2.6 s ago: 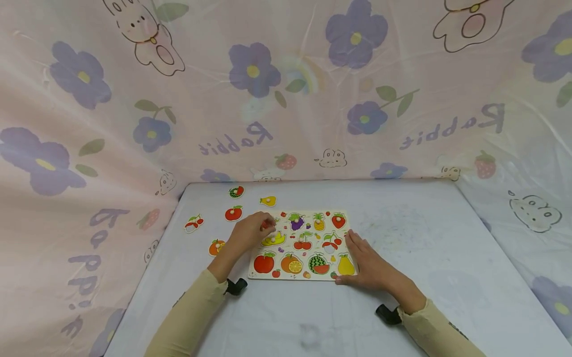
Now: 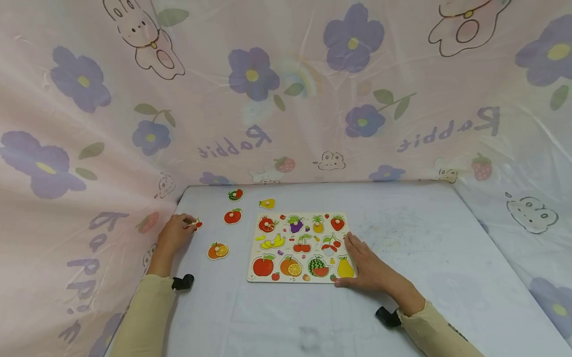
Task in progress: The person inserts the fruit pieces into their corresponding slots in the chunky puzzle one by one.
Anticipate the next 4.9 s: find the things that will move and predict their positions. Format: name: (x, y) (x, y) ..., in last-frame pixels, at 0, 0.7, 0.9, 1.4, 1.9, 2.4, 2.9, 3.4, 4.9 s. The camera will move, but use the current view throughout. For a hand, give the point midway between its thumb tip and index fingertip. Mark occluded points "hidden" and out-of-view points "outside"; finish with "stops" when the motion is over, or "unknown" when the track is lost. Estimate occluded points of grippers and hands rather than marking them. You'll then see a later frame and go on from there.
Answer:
red and white lychee puzzle piece: (194, 224) (194, 224) (196, 225) (197, 222) (211, 222) (227, 220) (246, 219) (263, 221) (304, 234)
left hand: (195, 226) (195, 226) (196, 226) (197, 223) (212, 221) (230, 220) (249, 220) (267, 222) (309, 232)

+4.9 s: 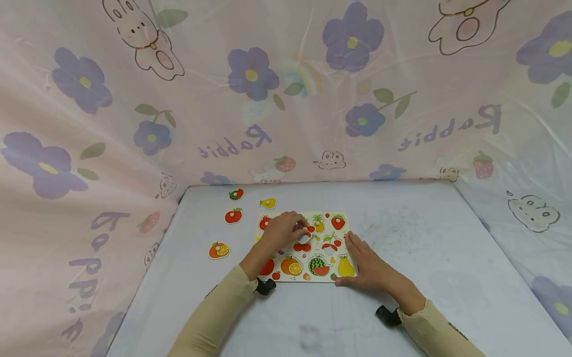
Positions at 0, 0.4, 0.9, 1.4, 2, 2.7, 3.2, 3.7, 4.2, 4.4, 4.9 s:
red and white lychee puzzle piece: (304, 233) (314, 237) (324, 243) (330, 245) stops
left hand: (310, 232) (320, 235) (330, 239) (335, 242) (338, 242) (337, 244) (336, 244) (322, 238) (303, 232) (295, 230) (275, 223)

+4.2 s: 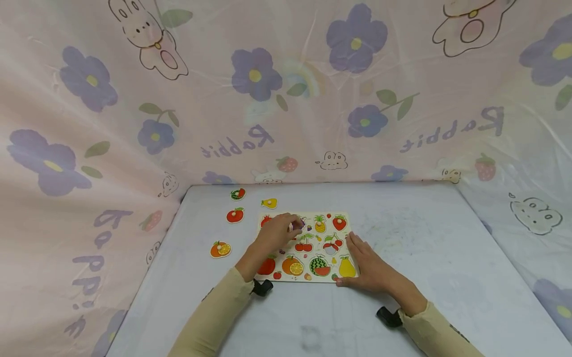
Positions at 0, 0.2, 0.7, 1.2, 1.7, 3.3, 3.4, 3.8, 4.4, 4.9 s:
left hand: (304, 232) (297, 230) (277, 223) (256, 218) (240, 215) (236, 216) (236, 216) (236, 216) (239, 217) (244, 223)

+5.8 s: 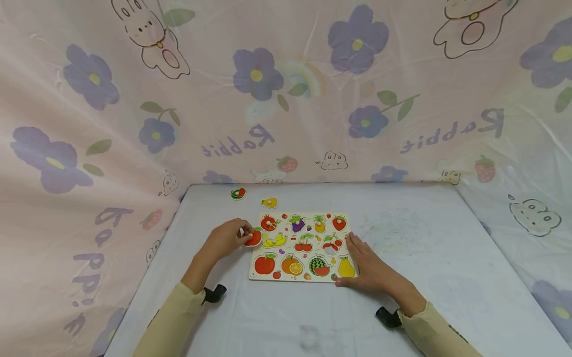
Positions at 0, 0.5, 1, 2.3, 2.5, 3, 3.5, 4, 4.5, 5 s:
red apple puzzle piece: (253, 237) (256, 244) (262, 252) (265, 263) stops
left hand: (253, 239) (258, 246) (263, 254) (266, 265) (267, 265) (267, 266) (267, 265) (256, 258) (243, 249) (228, 242)

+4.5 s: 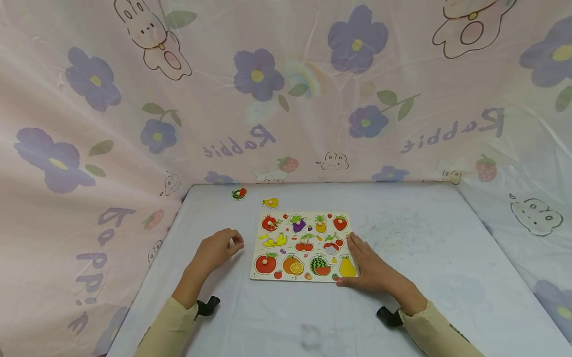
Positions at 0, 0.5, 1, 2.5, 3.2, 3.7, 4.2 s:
orange fruit puzzle piece: (220, 247) (220, 247) (222, 248) (230, 243) (247, 241) (261, 243) (273, 250)
left hand: (244, 249) (229, 242) (224, 246) (230, 244) (248, 242) (264, 245) (276, 251)

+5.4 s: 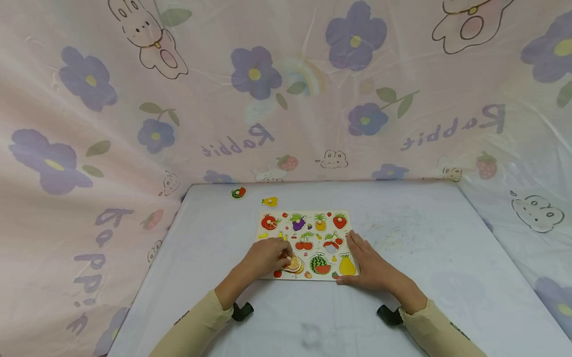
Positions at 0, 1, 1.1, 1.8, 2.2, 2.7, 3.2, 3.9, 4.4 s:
left hand: (293, 263) (297, 266) (297, 266) (297, 266) (292, 259) (274, 241) (259, 224) (243, 207) (237, 199)

